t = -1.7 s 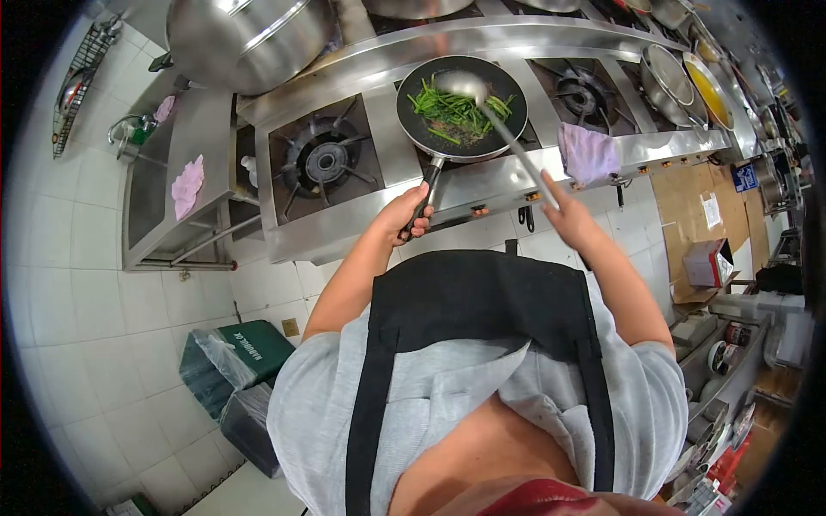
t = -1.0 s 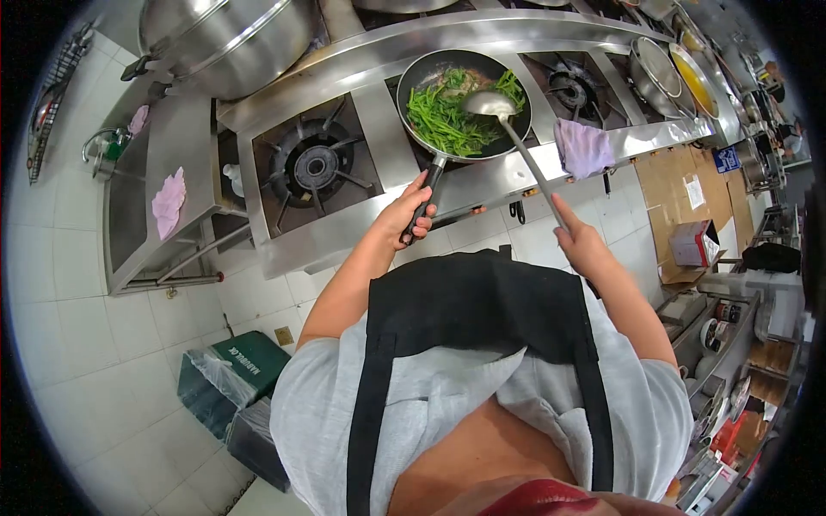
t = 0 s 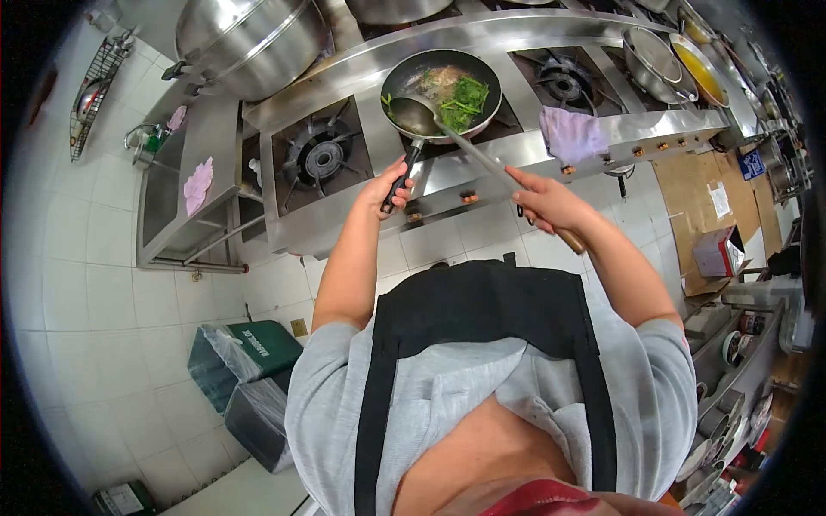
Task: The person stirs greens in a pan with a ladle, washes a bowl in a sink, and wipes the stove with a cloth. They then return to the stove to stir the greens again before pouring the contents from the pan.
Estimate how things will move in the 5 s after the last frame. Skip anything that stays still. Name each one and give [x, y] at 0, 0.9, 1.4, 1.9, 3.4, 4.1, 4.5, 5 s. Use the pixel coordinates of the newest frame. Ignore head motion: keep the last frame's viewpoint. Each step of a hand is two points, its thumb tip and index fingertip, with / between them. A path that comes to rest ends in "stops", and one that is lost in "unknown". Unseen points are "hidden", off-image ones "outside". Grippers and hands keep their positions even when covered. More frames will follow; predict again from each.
black frying pan with red exterior: [441, 98] [435, 98] [434, 97] [436, 98] [436, 96] [421, 127] [433, 113] [439, 104]
long steel ladle: [475, 154] [469, 138] [462, 138] [467, 142] [463, 147] [508, 106] [546, 78] [508, 113]
green vegetables: [461, 103] [415, 115] [421, 111] [440, 112] [434, 102] [421, 135] [435, 83] [441, 100]
left hand: [406, 160]/[407, 151] [413, 162]/[412, 154] [409, 162]/[409, 154] [410, 162]/[409, 153] [407, 162]/[418, 164] [391, 189]/[396, 191] [398, 169]/[407, 176] [421, 175]/[422, 176]
right hand: [516, 195]/[508, 168] [500, 187]/[499, 155] [491, 183]/[487, 149] [505, 180]/[490, 146] [510, 206]/[503, 169] [545, 182]/[539, 145] [586, 194]/[584, 140] [546, 186]/[546, 143]

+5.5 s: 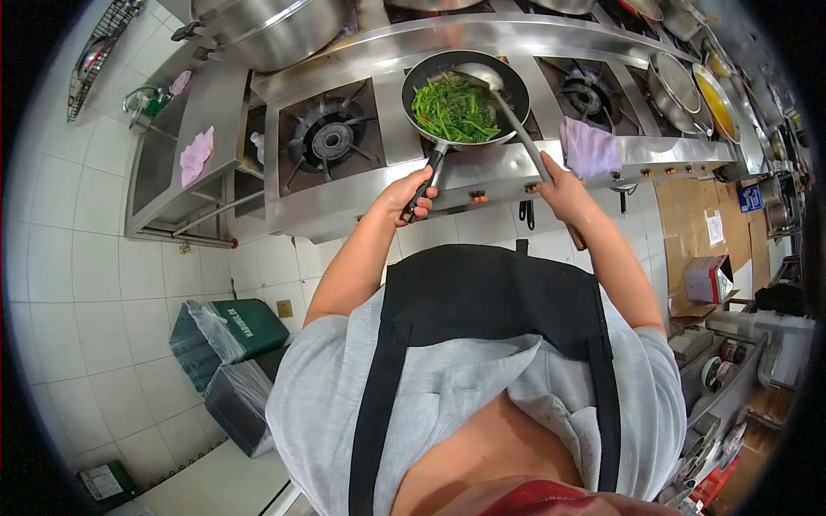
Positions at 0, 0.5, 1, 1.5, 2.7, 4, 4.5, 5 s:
black frying pan with red exterior: [465, 99] [462, 97] [463, 97] [465, 99] [465, 97] [472, 66] [464, 97] [462, 95]
long steel ladle: [520, 132] [494, 142] [525, 154] [495, 152] [490, 152] [572, 117] [530, 140] [512, 149]
green vegetables: [456, 111] [473, 103] [476, 107] [476, 104] [470, 109] [478, 57] [463, 105] [452, 104]
left hand: [429, 162]/[431, 173] [423, 158]/[423, 162] [427, 162]/[427, 170] [432, 164]/[431, 171] [429, 164]/[429, 169] [442, 136]/[447, 137] [438, 168]/[446, 172] [432, 163]/[433, 153]
right hand: [544, 183]/[546, 152] [558, 194]/[542, 156] [574, 216]/[565, 178] [531, 204]/[526, 168] [531, 210]/[523, 169] [586, 221]/[586, 198] [558, 212]/[567, 177] [544, 205]/[539, 164]

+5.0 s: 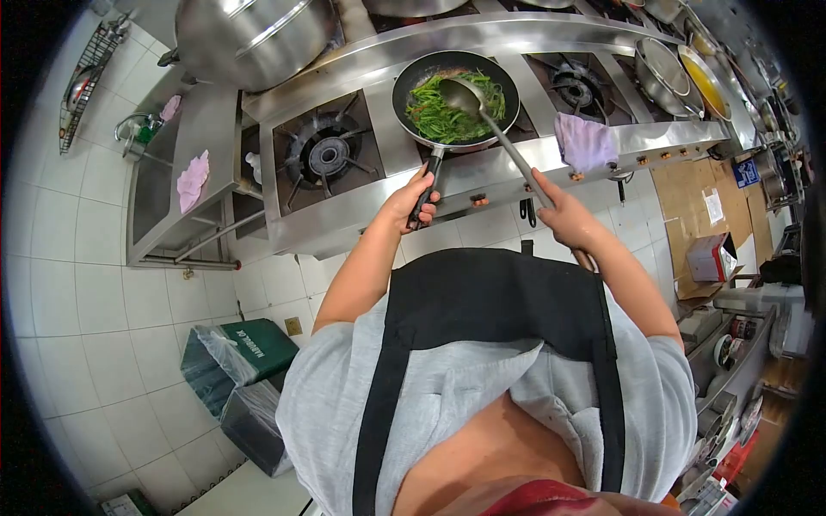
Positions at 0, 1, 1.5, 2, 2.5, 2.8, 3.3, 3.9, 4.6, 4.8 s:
black frying pan with red exterior: [456, 101] [456, 101] [457, 102] [457, 101] [455, 100] [456, 99] [456, 105] [457, 119] [463, 103] [459, 105]
long steel ladle: [511, 151] [519, 151] [522, 138] [518, 121] [493, 151] [517, 141] [526, 130] [591, 106] [555, 130] [522, 124]
green vegetables: [448, 111] [452, 122] [457, 114] [450, 112] [445, 124] [449, 108] [463, 103] [467, 87] [462, 104] [457, 105]
left hand: [432, 172]/[432, 161] [416, 173]/[431, 175] [420, 172]/[433, 174] [420, 171]/[434, 172] [417, 170]/[430, 171] [417, 170]/[429, 171] [428, 183]/[432, 190] [429, 183]/[419, 192] [442, 173]/[441, 179] [430, 174]/[441, 182]
right hand: [547, 204]/[539, 163] [553, 197]/[545, 163] [555, 197]/[549, 156] [547, 181]/[541, 141] [543, 217]/[531, 175] [557, 213]/[549, 169] [554, 199]/[556, 161] [602, 215]/[601, 201] [576, 210]/[576, 194] [545, 176]/[548, 151]

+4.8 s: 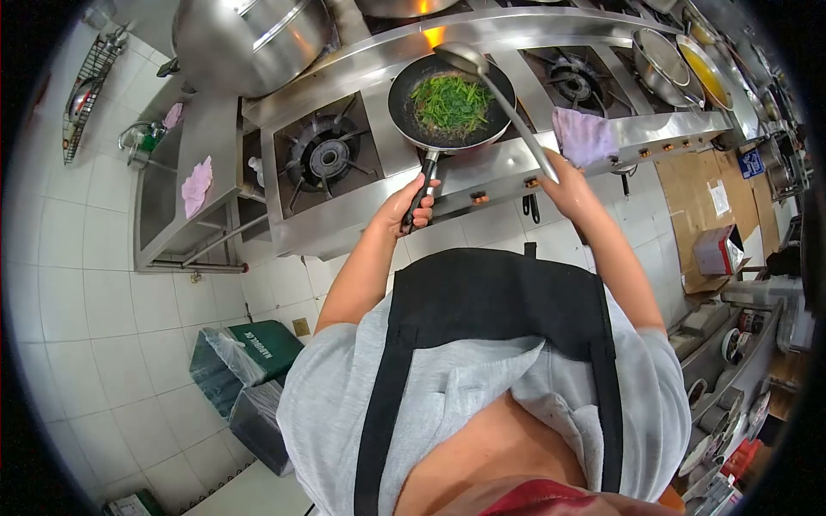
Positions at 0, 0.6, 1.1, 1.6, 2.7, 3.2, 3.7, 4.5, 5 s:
long steel ladle: [516, 120] [520, 123] [487, 146] [488, 147] [520, 130] [504, 166] [488, 151] [503, 167] [489, 145]
green vegetables: [450, 103] [452, 107] [430, 123] [445, 117] [448, 116] [442, 120] [448, 114] [432, 111] [449, 109]
left hand: [425, 174]/[437, 181] [443, 169]/[452, 177] [440, 169]/[448, 177] [434, 172]/[443, 179] [427, 173]/[437, 180] [414, 178]/[422, 190] [415, 176]/[419, 185] stops
right hand: [541, 172]/[543, 146] [546, 180]/[543, 147] [531, 205]/[521, 167] [526, 201]/[518, 168] [550, 185]/[550, 145] [550, 224]/[542, 184] [524, 203]/[516, 170] [546, 220]/[538, 178] [521, 193]/[515, 156]

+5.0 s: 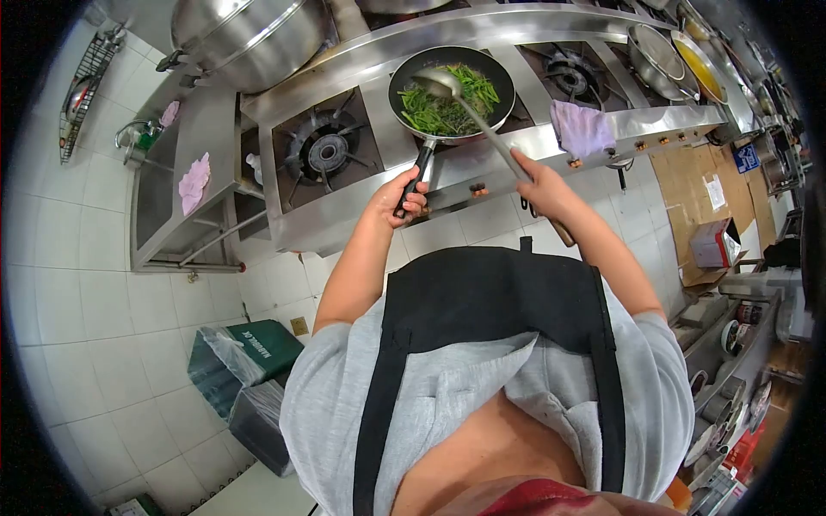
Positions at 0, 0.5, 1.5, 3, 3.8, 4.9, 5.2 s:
black frying pan with red exterior: [452, 94] [451, 95] [451, 96] [453, 99] [459, 68] [447, 95] [448, 94]
long steel ladle: [490, 134] [487, 139] [508, 136] [514, 132] [561, 90] [532, 116] [513, 148]
green vegetables: [450, 99] [441, 116] [446, 113] [461, 113] [459, 72] [452, 113] [445, 118]
left hand: [415, 164]/[419, 173] [413, 162]/[416, 178] [413, 165]/[417, 175] [435, 170]/[436, 178] [450, 102]/[450, 107] [430, 164]/[436, 168] [431, 166]/[439, 168]
right hand: [522, 181]/[516, 146] [532, 198]/[521, 159] [543, 194]/[536, 156] [553, 181]/[542, 146] [597, 181]/[594, 131] [566, 166]/[558, 132] [554, 195]/[543, 166]

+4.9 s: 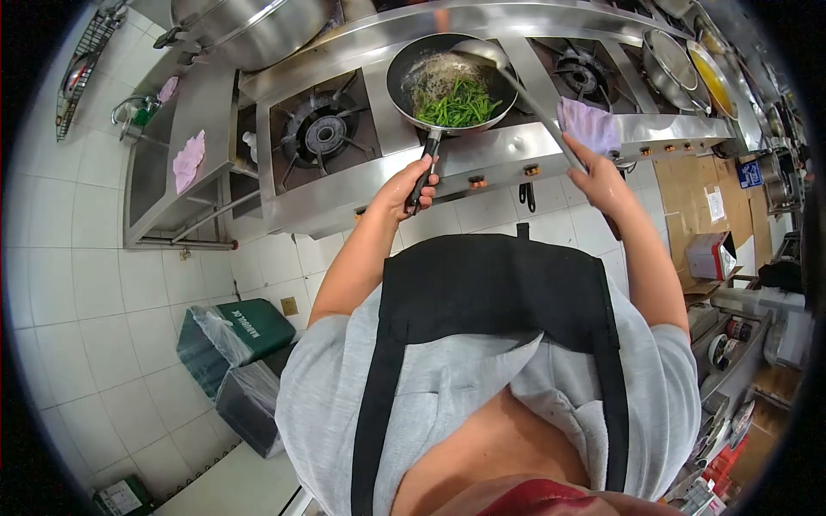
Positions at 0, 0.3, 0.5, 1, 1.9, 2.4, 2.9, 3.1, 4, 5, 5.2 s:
black frying pan with red exterior: [452, 84] [453, 83] [454, 83] [456, 83] [453, 82] [456, 78] [461, 68] stops
long steel ladle: [539, 114] [518, 145] [505, 145] [494, 139] [526, 142] [518, 126] [516, 115] [486, 120] [514, 125] [510, 89] [513, 106]
green vegetables: [456, 103] [449, 109] [449, 112] [467, 96] [444, 106] [454, 92] [452, 76] [448, 80] [472, 63] [457, 78] [462, 77]
left hand: [429, 154]/[435, 158] [431, 157]/[438, 159] [432, 157]/[438, 160] [430, 159]/[435, 162] [422, 157]/[431, 156] [426, 144]/[431, 148] [434, 128]/[440, 134] stops
right hand: [570, 168]/[566, 132] [556, 198]/[547, 166] [556, 217]/[546, 174] [538, 197]/[526, 159] [567, 203]/[559, 163] [548, 185]/[541, 145] [536, 171]/[534, 132] [521, 173]/[516, 137] [556, 184]/[546, 145] [552, 147]/[535, 110] [561, 153]/[541, 114]

